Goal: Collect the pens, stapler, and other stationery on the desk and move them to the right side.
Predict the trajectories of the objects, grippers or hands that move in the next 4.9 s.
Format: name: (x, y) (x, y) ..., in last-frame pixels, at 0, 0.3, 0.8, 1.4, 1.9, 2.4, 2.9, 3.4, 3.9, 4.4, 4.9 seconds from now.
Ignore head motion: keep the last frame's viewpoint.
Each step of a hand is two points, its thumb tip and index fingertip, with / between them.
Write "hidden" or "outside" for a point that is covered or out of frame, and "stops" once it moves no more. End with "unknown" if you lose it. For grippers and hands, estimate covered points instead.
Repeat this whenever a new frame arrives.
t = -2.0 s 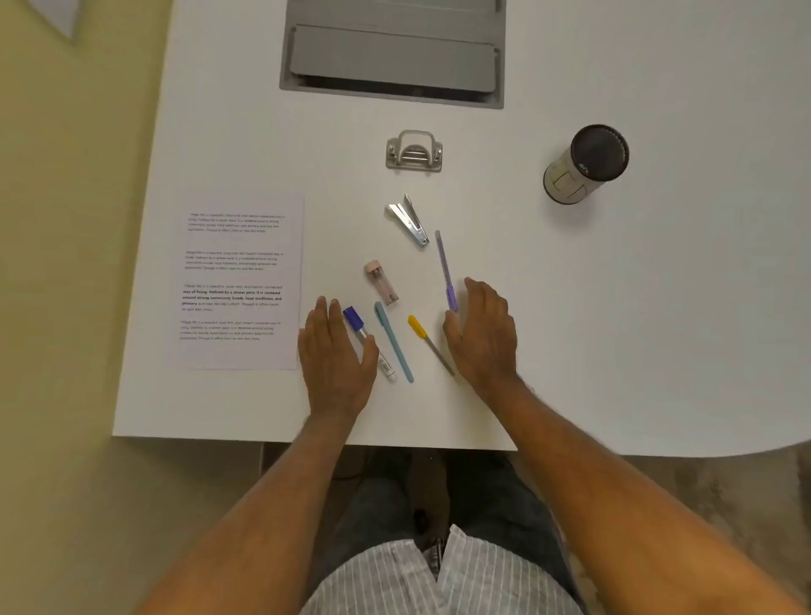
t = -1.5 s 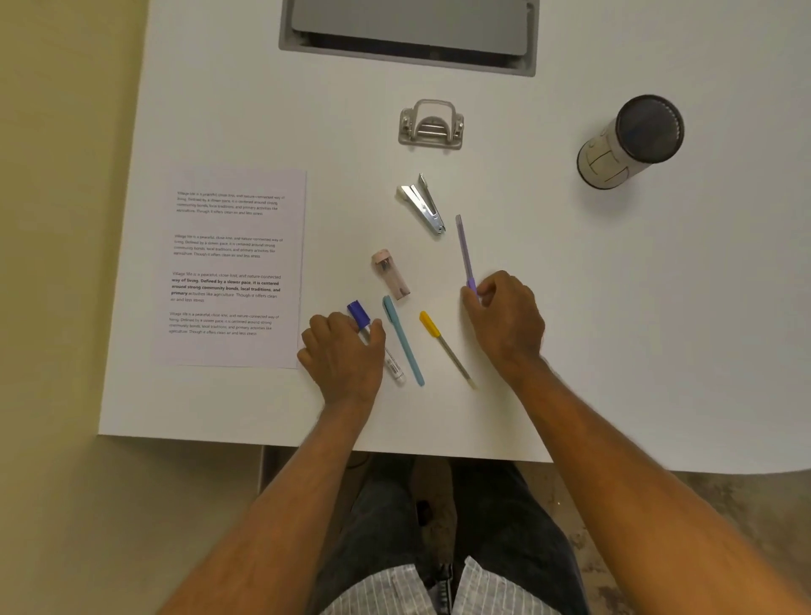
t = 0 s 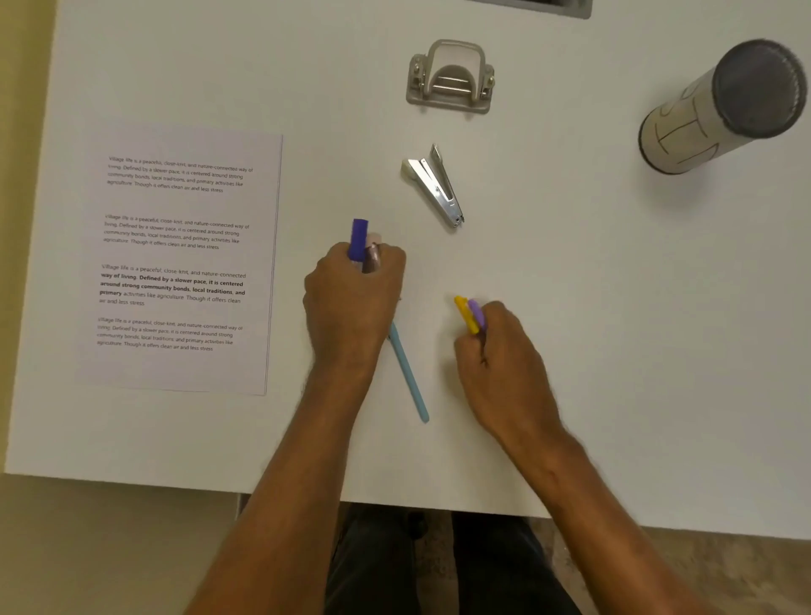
purple pen: (479, 318) (497, 220) (464, 181) (640, 254) (758, 264) (765, 248) (773, 262) (782, 248) (794, 238) (784, 267) hidden
yellow pen: (475, 330) (491, 230) (462, 195) (628, 260) (743, 270) (752, 251) (755, 257) (768, 258) (774, 258) (776, 264) hidden
light blue pen: (405, 368) (405, 368) (398, 314) (528, 248) (682, 253) (714, 234) (732, 244) (724, 258) (730, 257) (739, 254) hidden
white marker with blue cap: (357, 245) (328, 290) (402, 338) (502, 249) (656, 277) (694, 276) (728, 298) (716, 263) (728, 265) (738, 296) hidden
pink pencil sharpener: (373, 251) (343, 284) (387, 331) (521, 220) (688, 224) (711, 232) (733, 239) (714, 243) (730, 245) hidden hidden
small silver stapler: (436, 188) (436, 188) (433, 185) (604, 230) (721, 247) (729, 241) (734, 240) (744, 247) (752, 247) (763, 244) hidden
left hand: (380, 241)/(376, 267) (359, 289)/(349, 289) (415, 337)/(381, 335) (522, 234)/(520, 237) (676, 244)/(666, 241) (713, 246)/(673, 233) (735, 252)/(692, 232) (702, 255)/(661, 234) (704, 250)/(670, 221) (578, 258)/(565, 220) (264, 280)/(249, 249)
right hand: (470, 332)/(475, 344) (475, 224)/(481, 233) (432, 198)/(461, 188) (597, 242)/(599, 266) (713, 253)/(724, 263) (704, 250)/(732, 248) (731, 264)/(769, 250) (706, 274)/(755, 250) (707, 273)/(759, 248) (629, 256)/(667, 220) (363, 273)/(379, 221)

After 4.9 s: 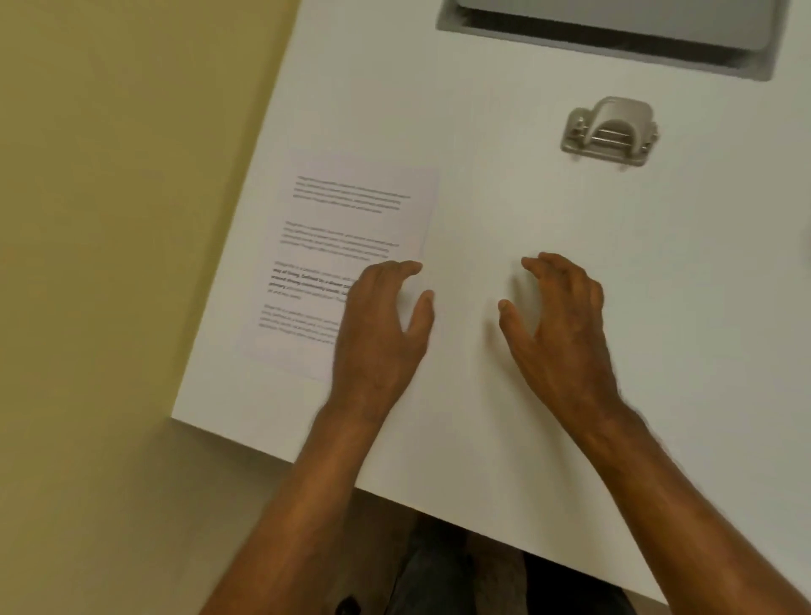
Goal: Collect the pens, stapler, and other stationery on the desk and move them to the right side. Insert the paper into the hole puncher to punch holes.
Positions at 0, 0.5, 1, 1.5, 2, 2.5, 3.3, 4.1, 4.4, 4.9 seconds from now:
printed paper sheets: (338, 271) (338, 271) (340, 271) (338, 271) (338, 271) (338, 271) (402, 261) (583, 288) (602, 282) (608, 270)
left hand: (417, 296)/(407, 266) (362, 298)/(321, 254) (368, 304)/(325, 261) (368, 304)/(324, 261) (368, 304)/(324, 261) (369, 305)/(324, 260) (329, 285)/(283, 262) (478, 294)/(485, 276) (498, 272)/(509, 259) (490, 213)/(495, 209)
right hand: (502, 303)/(525, 257) (425, 202)/(451, 154) (393, 184)/(420, 169) (402, 201)/(415, 201) (404, 203)/(424, 182) (401, 203)/(426, 197) (461, 262)/(457, 261) (636, 344)/(631, 342) (632, 345)/(642, 324) (601, 324)/(624, 310)

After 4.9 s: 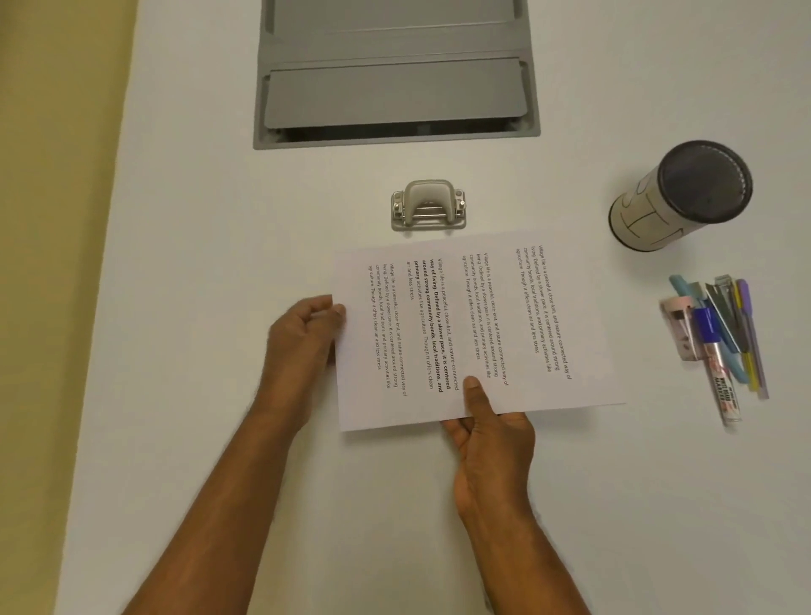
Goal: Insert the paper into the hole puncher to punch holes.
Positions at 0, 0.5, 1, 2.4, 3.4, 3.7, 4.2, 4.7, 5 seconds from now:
printed paper sheets: (463, 327) (452, 321) (447, 310) (445, 283) (446, 283) (444, 283) (438, 304) (423, 367) (424, 373)
left hand: (338, 309)/(344, 302) (407, 173)/(401, 173) (434, 174)/(428, 188) (439, 179)/(428, 193) (439, 177)/(419, 192) (439, 175)/(423, 193) (407, 156)/(399, 191) (360, 241)/(361, 254) (368, 293)/(364, 300)
right hand: (468, 383)/(484, 363) (447, 375)/(463, 359) (441, 363)/(458, 349) (433, 337)/(449, 327) (431, 336)/(446, 326) (429, 336)/(444, 328) (432, 358)/(445, 350) (456, 419)/(455, 405) (498, 402)/(480, 380)

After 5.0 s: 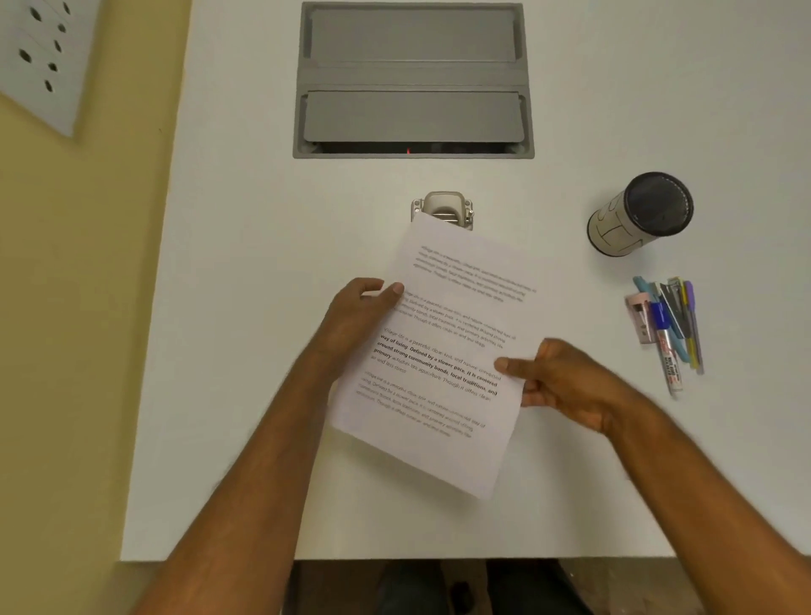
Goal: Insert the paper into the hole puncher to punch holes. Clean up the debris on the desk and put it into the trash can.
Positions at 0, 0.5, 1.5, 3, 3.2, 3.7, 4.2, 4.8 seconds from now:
printed paper sheets: (440, 346) (448, 294) (484, 315) (497, 296) (506, 293) (505, 301) (502, 286) (442, 327)
left hand: (398, 282)/(390, 288) (385, 278)/(393, 277) (414, 325)/(411, 306) (433, 303)/(428, 278) (434, 297)/(432, 270) (436, 300)/(435, 272) (429, 297)/(430, 276) (351, 336)/(370, 336)
right hand: (499, 367)/(483, 353) (503, 289)/(499, 270) (539, 331)/(561, 299) (532, 304)/(575, 269) (546, 296)/(592, 259) (542, 302)/(587, 264) (543, 296)/(576, 267) (488, 317)/(488, 300)

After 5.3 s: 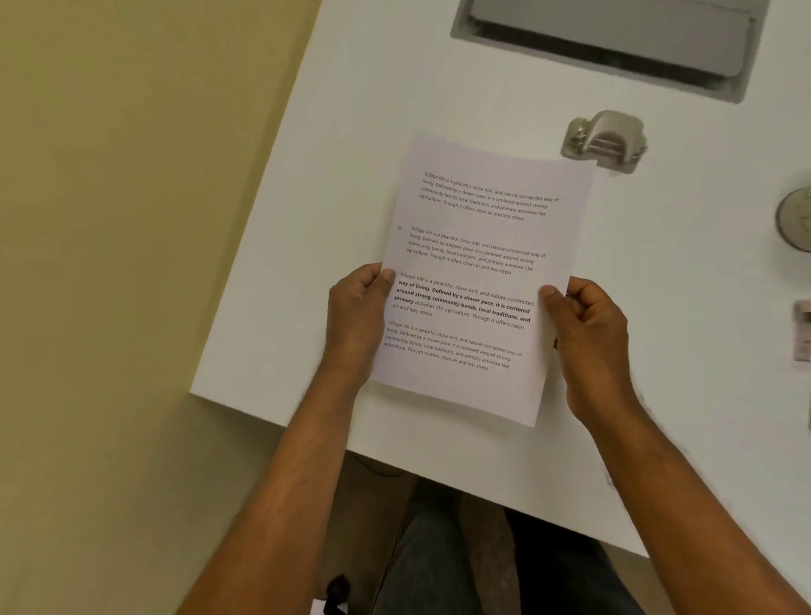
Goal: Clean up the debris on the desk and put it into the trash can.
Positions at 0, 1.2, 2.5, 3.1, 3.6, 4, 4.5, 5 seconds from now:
printed paper sheets: (474, 279) (367, 247) (350, 234) (336, 233) stops
left hand: (385, 274)/(403, 278) (317, 271)/(294, 238) (313, 265)/(286, 228) (457, 286)/(446, 244) (538, 290)/(534, 244) (538, 287)/(534, 242) (547, 283)/(549, 239) (548, 283)/(550, 239)
right hand: (547, 288)/(541, 286) (416, 246)/(409, 244) (404, 256)/(419, 223) (527, 302)/(544, 272) (573, 317)/(622, 287) (558, 291)/(579, 254) (611, 308)/(606, 281) (573, 326)/(620, 299)

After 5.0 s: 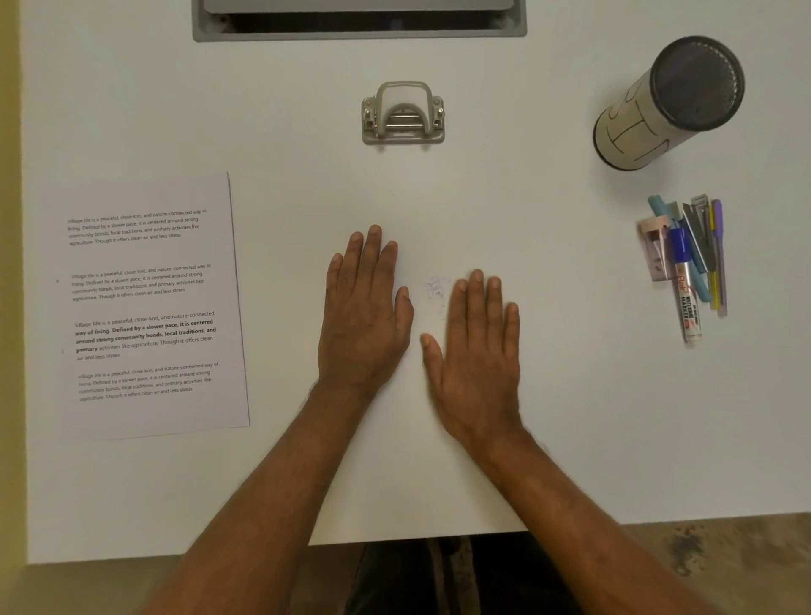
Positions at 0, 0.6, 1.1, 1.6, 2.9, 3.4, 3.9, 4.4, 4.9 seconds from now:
tiny paper scraps: (436, 290) (432, 296) (428, 302) (456, 280) (690, 63) hidden hidden hidden hidden
left hand: (396, 288)/(381, 240) (394, 288)/(381, 242) (392, 291)/(381, 244) (399, 289)/(390, 242) (414, 270)/(408, 225) (413, 270)/(407, 225) stops
right hand: (434, 326)/(472, 280) (440, 322)/(421, 286) (448, 308)/(431, 305) (471, 284)/(462, 278) (737, 71)/(705, 50) (738, 69)/(707, 46) (744, 62)/(720, 36) (541, 256)/(532, 226) (429, 369)/(442, 312)

